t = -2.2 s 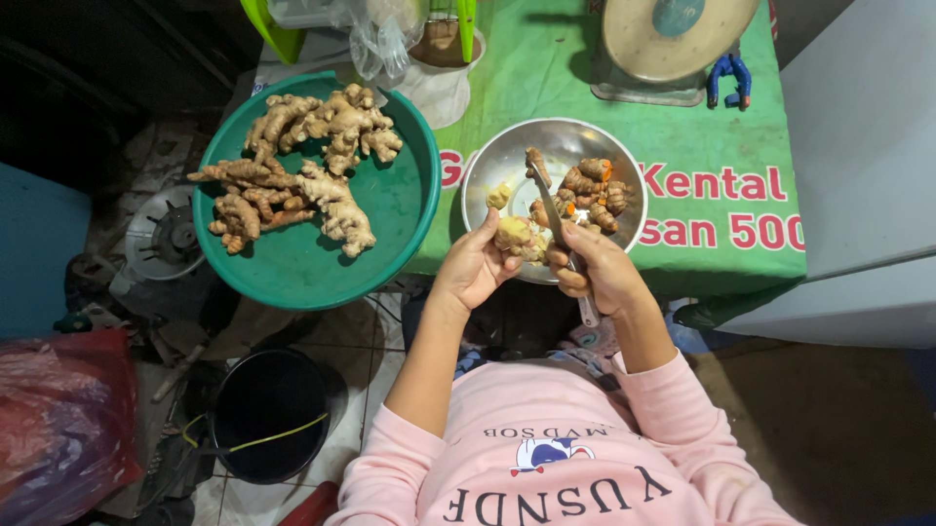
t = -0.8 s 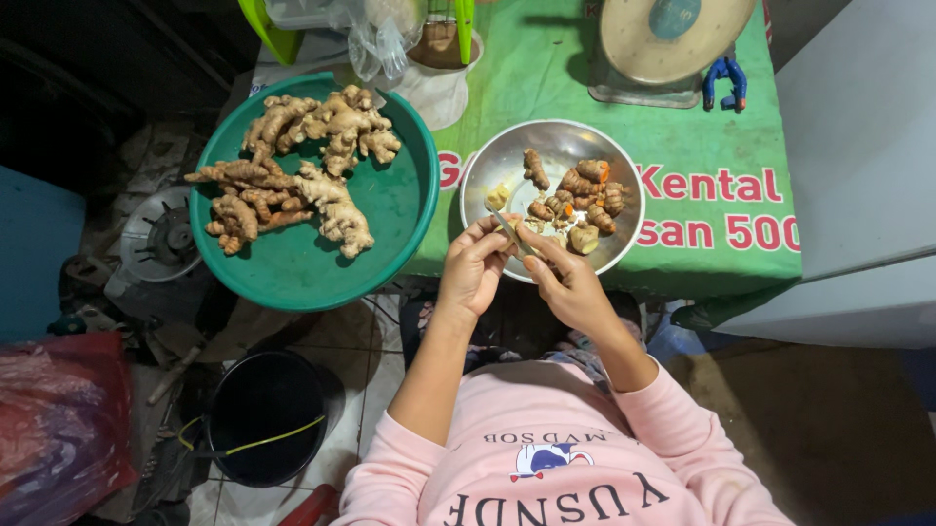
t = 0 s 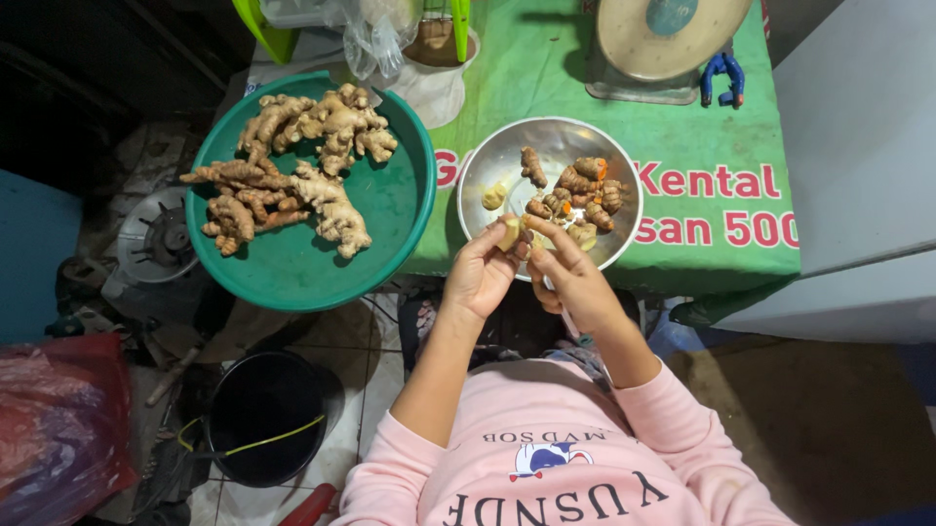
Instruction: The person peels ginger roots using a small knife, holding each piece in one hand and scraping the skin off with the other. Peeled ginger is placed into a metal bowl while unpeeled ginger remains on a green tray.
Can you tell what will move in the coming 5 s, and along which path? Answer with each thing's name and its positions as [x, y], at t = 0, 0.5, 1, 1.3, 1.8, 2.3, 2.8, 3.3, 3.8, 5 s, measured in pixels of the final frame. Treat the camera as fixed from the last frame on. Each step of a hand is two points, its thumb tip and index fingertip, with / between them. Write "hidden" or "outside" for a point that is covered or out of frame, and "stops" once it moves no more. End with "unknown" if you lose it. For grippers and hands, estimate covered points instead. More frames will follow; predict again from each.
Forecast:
small knife: [547, 273] [550, 270] [551, 256] [531, 250] [532, 248] [530, 248] [558, 244] [535, 259] [533, 257] [527, 248]
left hand: [497, 226]/[509, 217] [500, 228]/[505, 216] [509, 241]/[494, 211] [504, 238]/[493, 210] [510, 239]/[497, 215] [508, 236]/[511, 209] [509, 244]/[504, 207] [510, 252]/[507, 211] [514, 244]/[509, 210] [516, 237]/[508, 205]
right hand: [540, 254]/[530, 223] [546, 245]/[536, 215] [550, 242]/[543, 220] [534, 266]/[535, 222] [534, 260]/[534, 234] [538, 264]/[535, 242] [565, 236]/[549, 236] [534, 274]/[527, 230] [532, 273]/[526, 231] [531, 264]/[524, 226]

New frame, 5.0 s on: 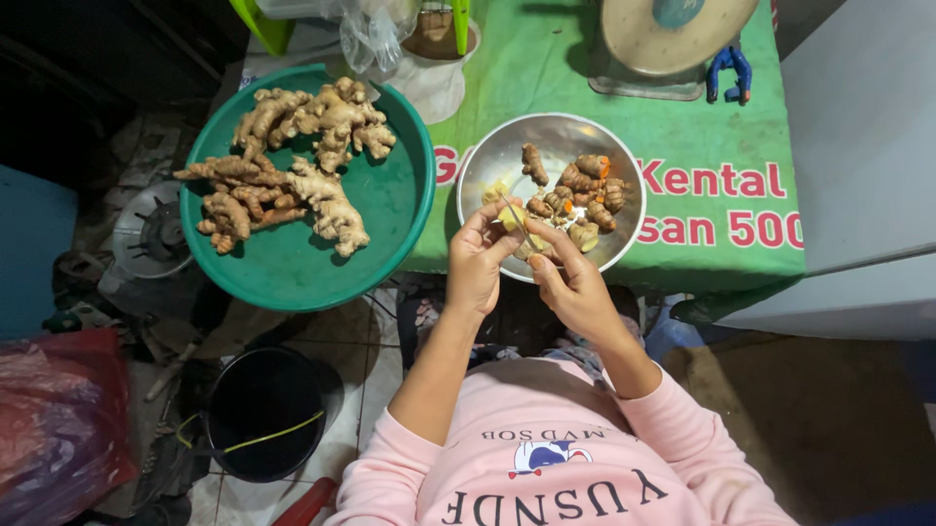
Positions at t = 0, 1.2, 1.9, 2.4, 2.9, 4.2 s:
small knife: [531, 245] [539, 243] [573, 243] [543, 248] stops
right hand: [535, 262]/[528, 223] [540, 254]/[538, 227] [581, 228]/[563, 217] [541, 261]/[541, 218] [540, 252]/[537, 226] [545, 259]/[545, 217]

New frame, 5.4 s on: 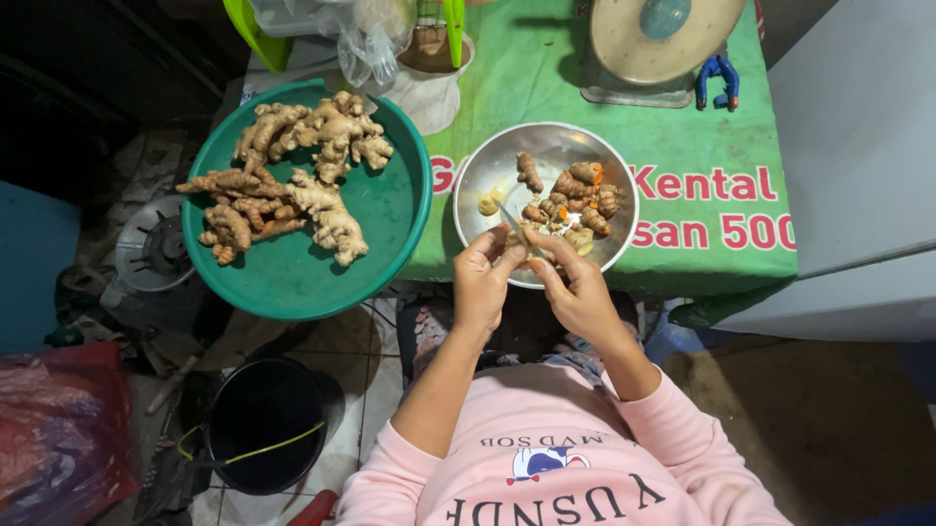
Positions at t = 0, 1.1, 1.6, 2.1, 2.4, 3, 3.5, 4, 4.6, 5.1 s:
small knife: [529, 247] [562, 252] [531, 256] [533, 257] [544, 263] [558, 251] [533, 258] [532, 258] [534, 257] [542, 259]
left hand: [522, 245]/[521, 227] [515, 244]/[513, 226] [514, 247]/[510, 225] [514, 248]/[510, 224] [517, 248]/[505, 219] [516, 243]/[504, 209] [509, 252]/[503, 210] [515, 251]/[508, 212] [517, 256]/[517, 214] [527, 260]/[520, 214]
right hand: [533, 262]/[527, 231] [564, 236]/[566, 202] [533, 269]/[529, 231] [537, 272]/[528, 237] [545, 262]/[529, 234] [552, 256]/[548, 217] [534, 275]/[529, 235] [534, 273]/[530, 231] [542, 276]/[534, 232] [547, 275]/[543, 227]

